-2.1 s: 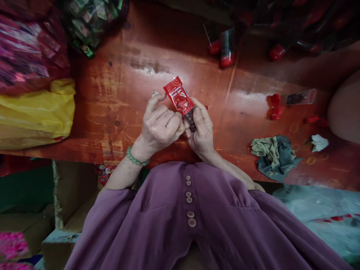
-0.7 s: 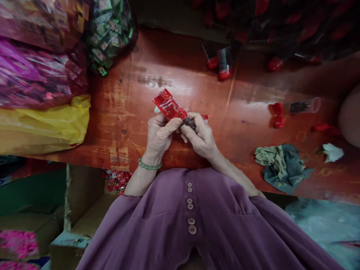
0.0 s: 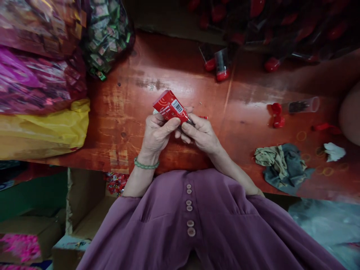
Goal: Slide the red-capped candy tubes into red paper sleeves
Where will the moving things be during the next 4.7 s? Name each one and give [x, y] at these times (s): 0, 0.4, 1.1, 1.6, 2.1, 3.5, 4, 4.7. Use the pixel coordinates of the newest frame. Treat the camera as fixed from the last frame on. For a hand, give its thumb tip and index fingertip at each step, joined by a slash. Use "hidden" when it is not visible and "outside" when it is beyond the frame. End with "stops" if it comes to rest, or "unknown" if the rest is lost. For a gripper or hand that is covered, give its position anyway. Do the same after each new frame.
red printed sleeve: [171, 109] [171, 112] [179, 125] [191, 111] [197, 109] [197, 102] [198, 104] [201, 114]
red-capped candy tube: [184, 120] [184, 122] [190, 137] [201, 127] [206, 122] [201, 118] [204, 118] [205, 124]
left hand: [183, 118]/[185, 120] [178, 115]/[185, 109] [187, 131]/[196, 119] [211, 116]/[203, 122] [215, 115]/[215, 115] [199, 106]/[197, 112] [203, 110]/[203, 113] [206, 121]/[220, 118]
right hand: [180, 125]/[176, 127] [179, 130]/[177, 122] [192, 141]/[193, 134] [195, 135]/[200, 125] [205, 128]/[206, 122] [200, 125]/[197, 129] [204, 124]/[197, 129] [203, 132]/[197, 137]

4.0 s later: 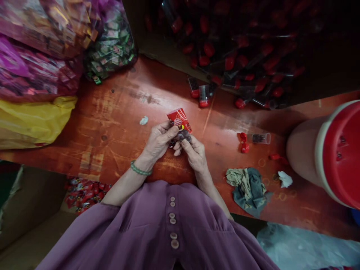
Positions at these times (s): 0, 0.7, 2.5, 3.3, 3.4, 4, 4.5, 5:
red printed sleeve: [179, 121] [181, 131] hidden hidden hidden hidden hidden hidden
red-capped candy tube: [204, 96] [204, 96] [204, 96] [204, 96] [204, 96] [202, 97] [202, 131] [194, 137]
left hand: [182, 127]/[183, 130] [183, 136]/[197, 137] [190, 196]/[196, 185] [229, 177]/[228, 168] [203, 160]/[209, 150] [176, 144]/[182, 140] [179, 144]/[179, 146] [182, 144]/[180, 144]
right hand: [182, 140]/[177, 144] [181, 146]/[176, 151] [244, 185]/[241, 177] [240, 156]/[237, 156] [231, 136]/[226, 140] [195, 93]/[200, 89] [202, 131]/[207, 127] [191, 139]/[196, 136]

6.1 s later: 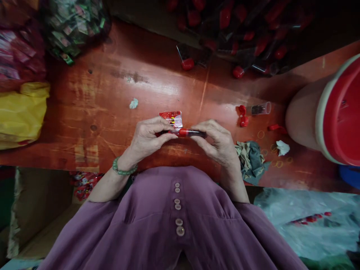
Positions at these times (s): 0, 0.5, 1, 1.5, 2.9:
red-capped candy tube: [191, 133] [189, 134] [186, 135] [184, 131] [171, 131]
red printed sleeve: [169, 133] [170, 136] [167, 134] [165, 126] [149, 116]
left hand: [180, 136]/[177, 132] [178, 138]/[179, 135] [175, 131]/[175, 125] [175, 130]/[175, 132] [163, 124]/[165, 122]
right hand: [192, 137]/[188, 131] [186, 137]/[183, 133] [180, 139]/[175, 130] [180, 132]/[176, 126] [175, 137]/[171, 130]

